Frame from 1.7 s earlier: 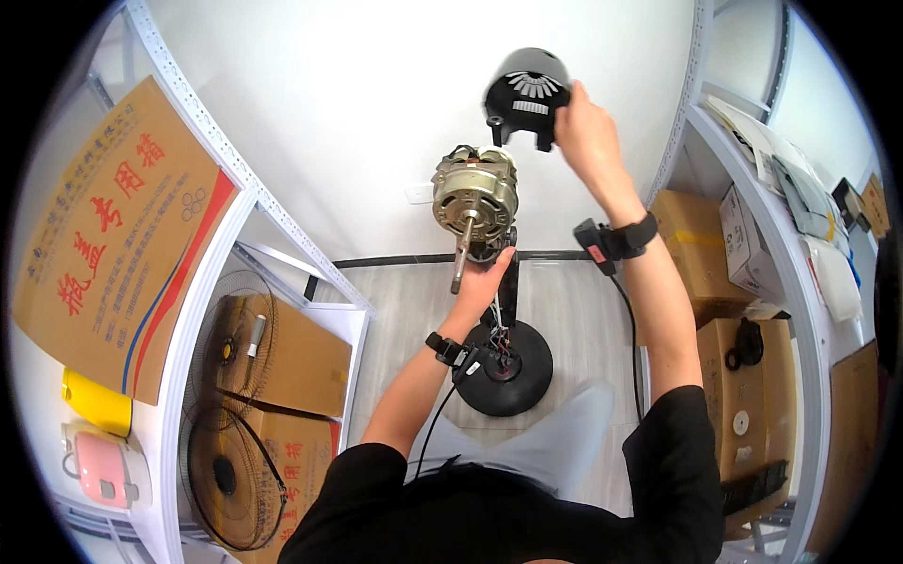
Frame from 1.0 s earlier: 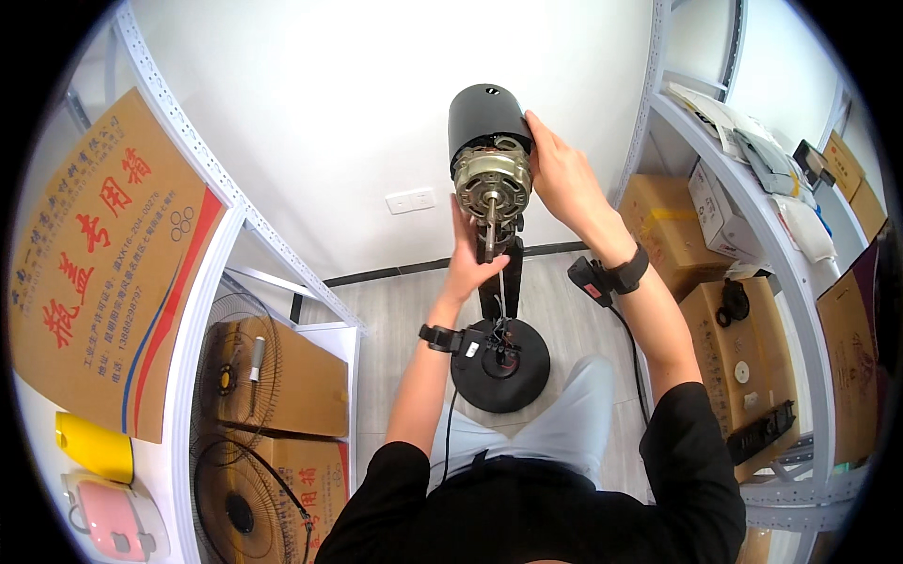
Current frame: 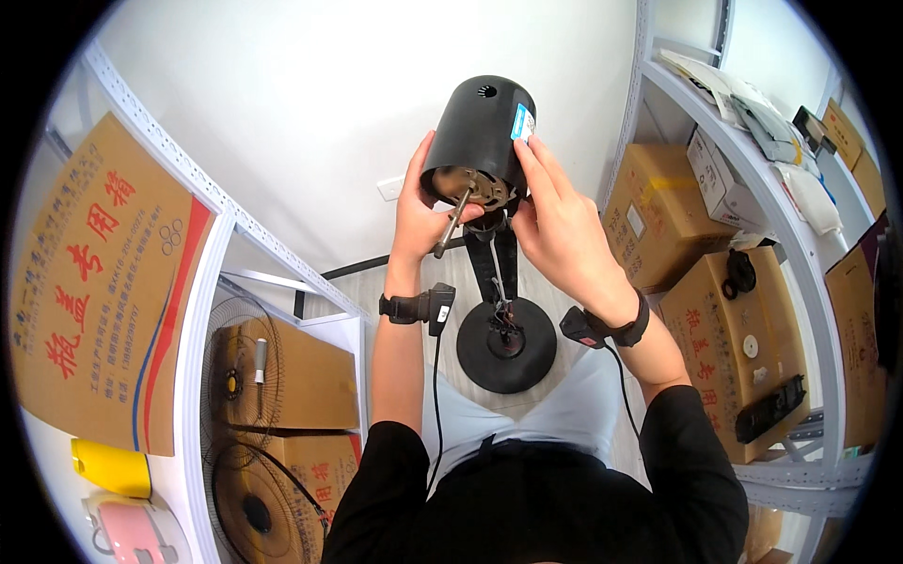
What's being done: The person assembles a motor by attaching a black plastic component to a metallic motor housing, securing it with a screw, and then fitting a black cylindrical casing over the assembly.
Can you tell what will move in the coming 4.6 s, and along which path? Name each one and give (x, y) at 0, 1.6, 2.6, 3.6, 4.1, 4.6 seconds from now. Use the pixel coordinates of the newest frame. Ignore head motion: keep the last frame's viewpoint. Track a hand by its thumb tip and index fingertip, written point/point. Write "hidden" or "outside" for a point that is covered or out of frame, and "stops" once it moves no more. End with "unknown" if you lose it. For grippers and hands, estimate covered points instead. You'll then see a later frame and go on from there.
left hand: (486, 212)/(433, 132) (473, 196)/(430, 114) (454, 201)/(430, 113) (481, 198)/(433, 110) (475, 198)/(438, 170) (469, 192)/(464, 181)
right hand: (532, 202)/(522, 140) (507, 104)/(506, 78) (513, 101)/(505, 89) (506, 89)/(490, 87) (502, 87)/(485, 90) (499, 84)/(483, 87)

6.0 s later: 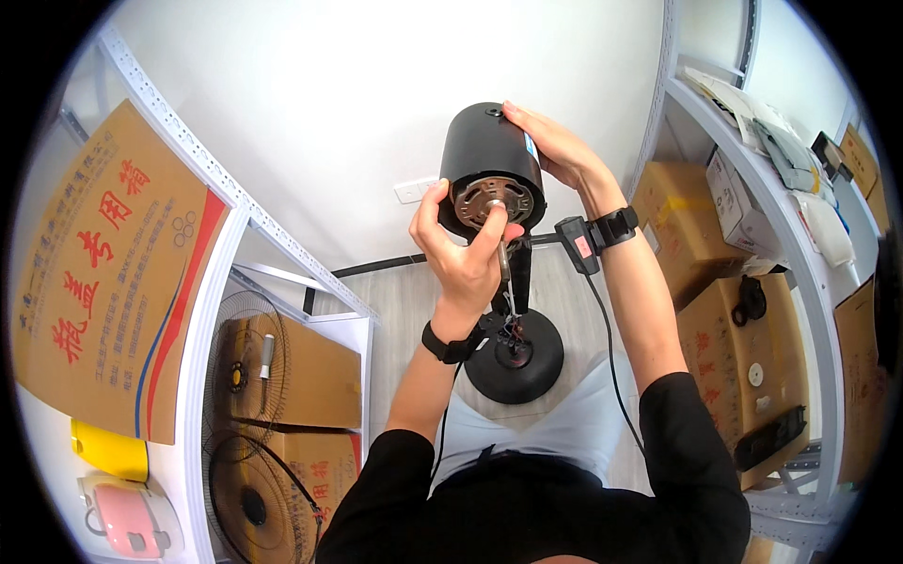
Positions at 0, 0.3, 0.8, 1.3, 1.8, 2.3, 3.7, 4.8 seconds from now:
black cylindrical motor casing: (491, 148) (482, 144) (495, 149) (491, 148) (493, 159) (494, 160) (501, 178) (489, 156)
metal fan motor with shaft: (495, 202) (483, 201) (500, 204) (497, 204) (505, 214) (506, 214) (520, 231) (497, 212)
left hand: (511, 219)/(504, 202) (516, 221)/(480, 172) (523, 214)/(487, 161) (494, 225)/(477, 134) (501, 233)/(475, 144) (497, 240)/(472, 145) (463, 135)/(460, 114) (491, 215)/(469, 151)
right hand: (504, 101)/(491, 116) (507, 102)/(490, 110) (506, 105)/(487, 112) (504, 101)/(483, 111) (481, 108)/(468, 114) (475, 109)/(463, 119) (483, 118)/(467, 125) (527, 188)/(509, 113)

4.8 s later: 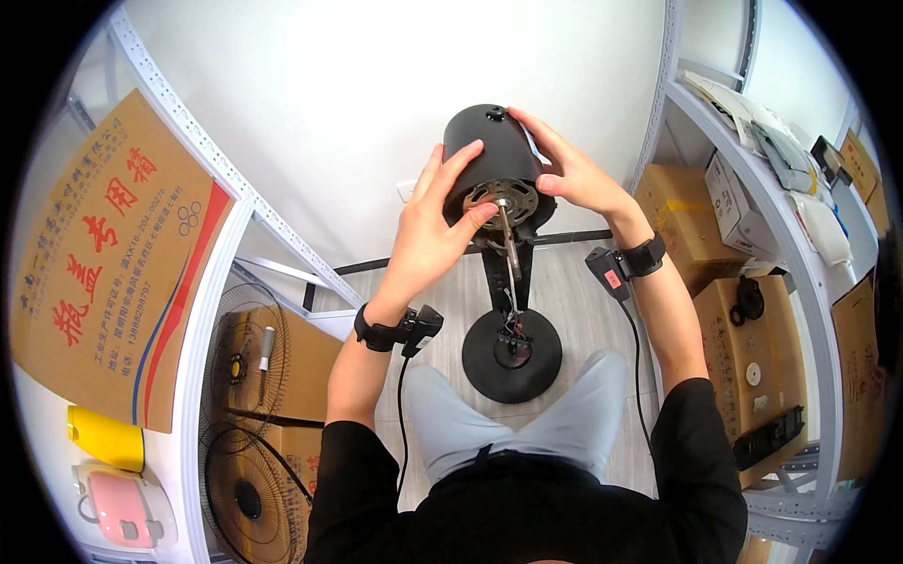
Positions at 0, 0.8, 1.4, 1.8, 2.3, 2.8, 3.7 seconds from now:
round black plastic cover: (749, 299) (749, 299) (749, 299) (749, 299) (749, 299) (750, 290) (738, 243)
left hand: (493, 207)/(473, 145) (482, 216)/(429, 125) (482, 216)/(443, 128) (439, 237)/(432, 206) (551, 283)/(575, 271) (572, 293)/(581, 283) (562, 298)/(569, 288)
right hand: (528, 182)/(513, 111) (527, 174)/(524, 128) (532, 179)/(533, 130) (551, 248)/(575, 195) (673, 281)/(683, 266) (735, 300)/(748, 301) (725, 257)/(730, 257)

